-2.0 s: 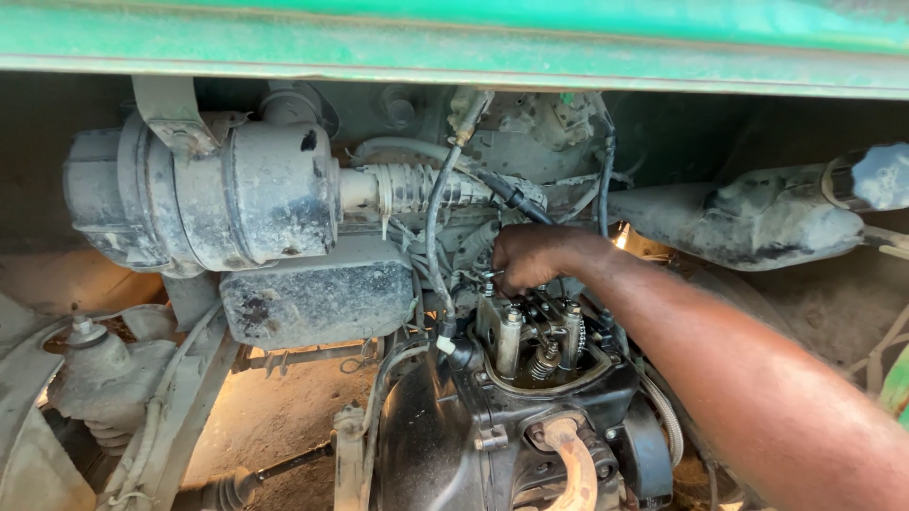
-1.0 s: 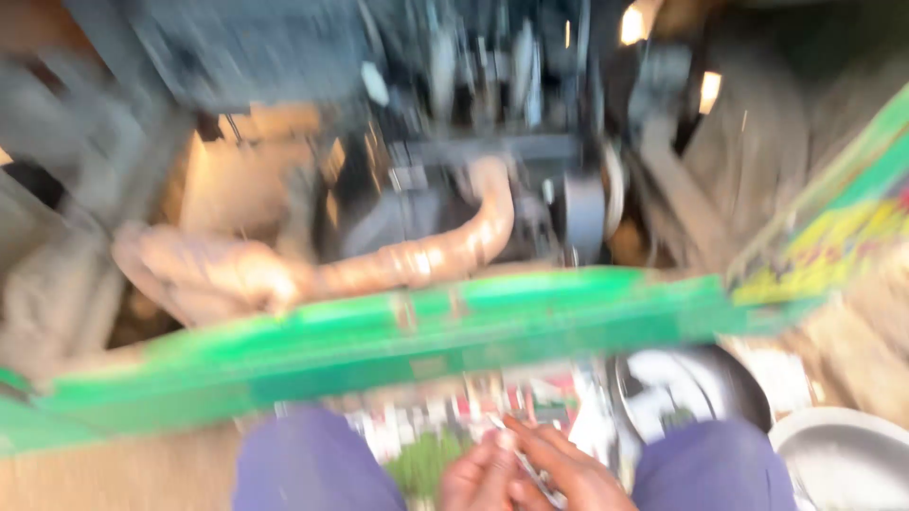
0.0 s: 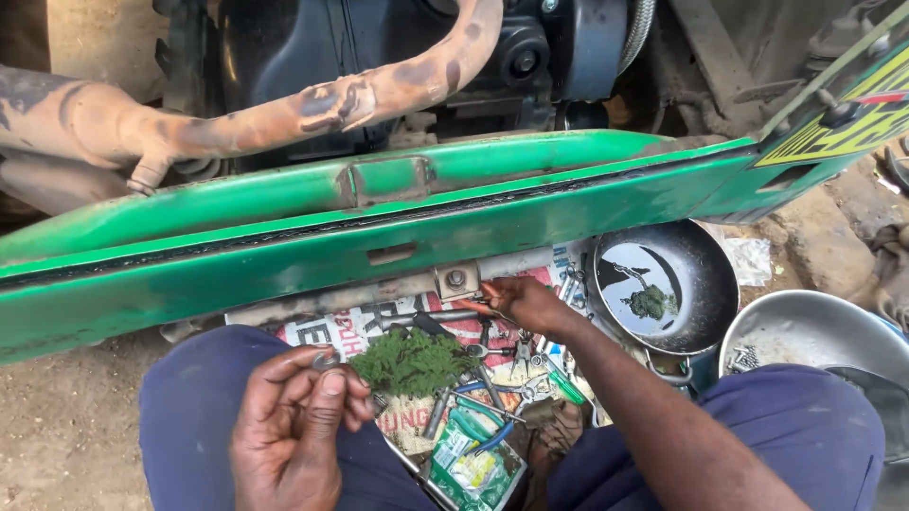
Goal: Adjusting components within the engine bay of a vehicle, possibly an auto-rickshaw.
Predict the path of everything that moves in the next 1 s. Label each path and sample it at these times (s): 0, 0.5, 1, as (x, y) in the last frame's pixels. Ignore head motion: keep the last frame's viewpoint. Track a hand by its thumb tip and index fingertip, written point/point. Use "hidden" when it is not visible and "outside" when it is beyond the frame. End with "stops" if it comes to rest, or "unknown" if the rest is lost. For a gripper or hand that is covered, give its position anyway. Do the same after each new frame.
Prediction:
orange-handled screwdriver: (469, 307) (427, 325) (427, 325)
green rag: (412, 362) (412, 362) (360, 401)
left hand: (337, 382)/(326, 354) (353, 397)/(353, 384) (331, 414)/(328, 396)
right hand: (495, 302)/(489, 292) (486, 362)/(479, 346) (398, 374)/(396, 346)

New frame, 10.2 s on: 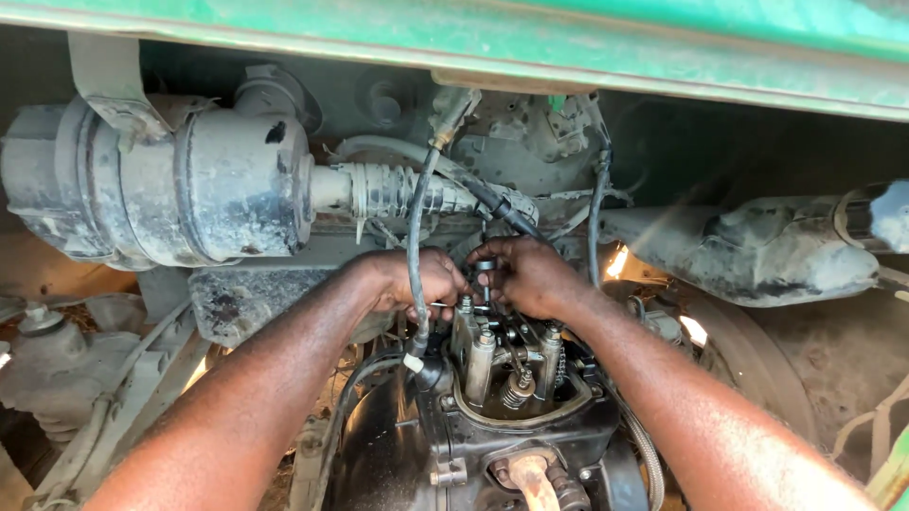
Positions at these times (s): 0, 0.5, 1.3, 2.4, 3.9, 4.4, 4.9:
small steel spanner: (443, 304) (445, 305) (463, 306) hidden (463, 265) (450, 268) (455, 267)
metal tappet adjusting tool with round knob: (486, 271) (485, 274) (483, 283) (477, 257) hidden outside outside
left hand: (448, 305)/(471, 305) (453, 301)/(469, 308) (445, 314)/(471, 311) (445, 306)/(458, 294) (475, 307)/(486, 292) (461, 309)/(472, 292) (462, 308)/(478, 290)

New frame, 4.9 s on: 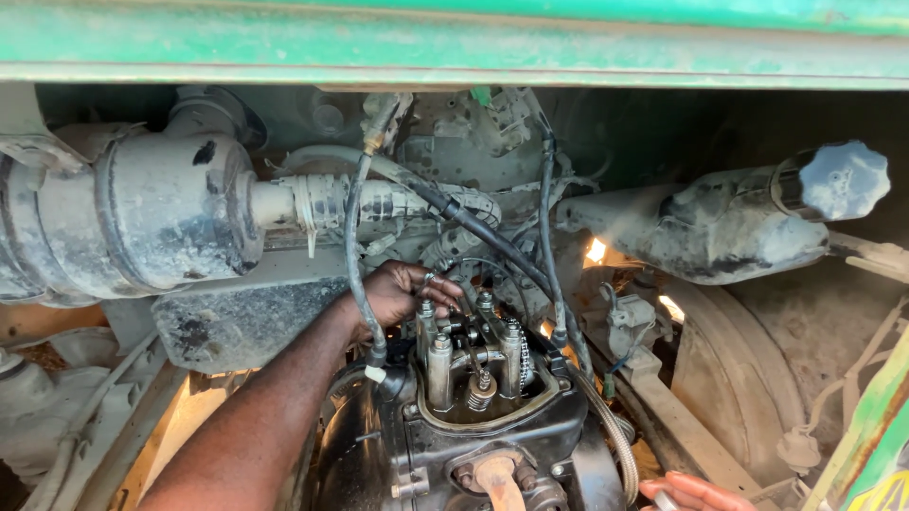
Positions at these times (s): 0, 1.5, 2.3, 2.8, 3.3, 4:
small steel spanner: (433, 273) (441, 276) (444, 276) (429, 278) (448, 298) (452, 300)
metal tappet adjusting tool with round knob: (665, 501) (709, 481) (682, 476) (661, 473) hidden hidden
left hand: (444, 313)/(459, 293) (457, 311)/(466, 294) (458, 312)/(465, 296) (429, 306)/(446, 279) (429, 308)/(454, 298) (415, 297)/(450, 303)
right hand: (710, 501)/(670, 476) (702, 447)/(675, 424) (489, 381)/(503, 377) (600, 427)/(606, 424) (651, 464)/(659, 466) (641, 460)/(648, 472)

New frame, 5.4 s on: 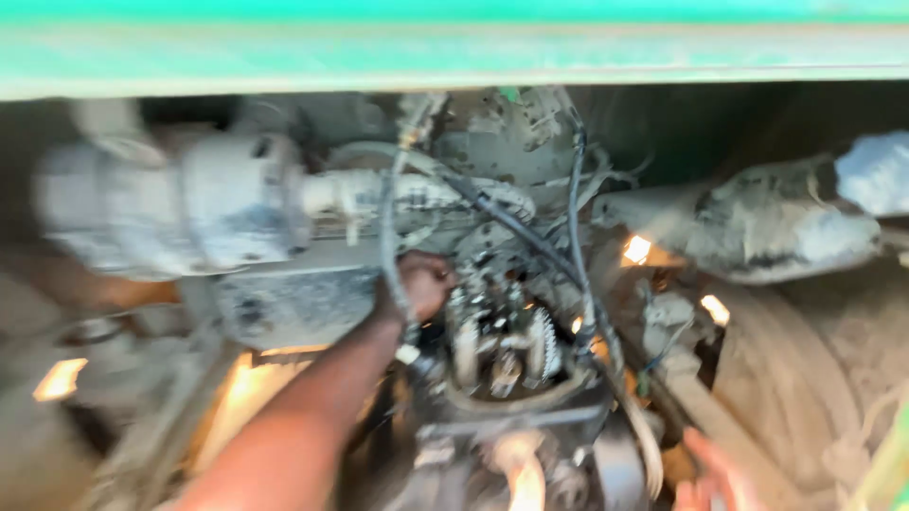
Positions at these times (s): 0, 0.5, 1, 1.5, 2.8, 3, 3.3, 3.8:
left hand: (441, 281)/(433, 278) (466, 252)/(475, 284) (470, 296)/(482, 287) (476, 297)/(480, 288) (474, 297)/(483, 284) (475, 294)/(483, 283) (473, 297)/(483, 283) (403, 310)/(416, 299)
right hand: (703, 482)/(705, 450) (663, 471)/(671, 441) (665, 478)/(675, 451) (652, 479)/(663, 457) (494, 357)/(512, 358) (493, 357)/(510, 363) (527, 418)/(540, 408) outside

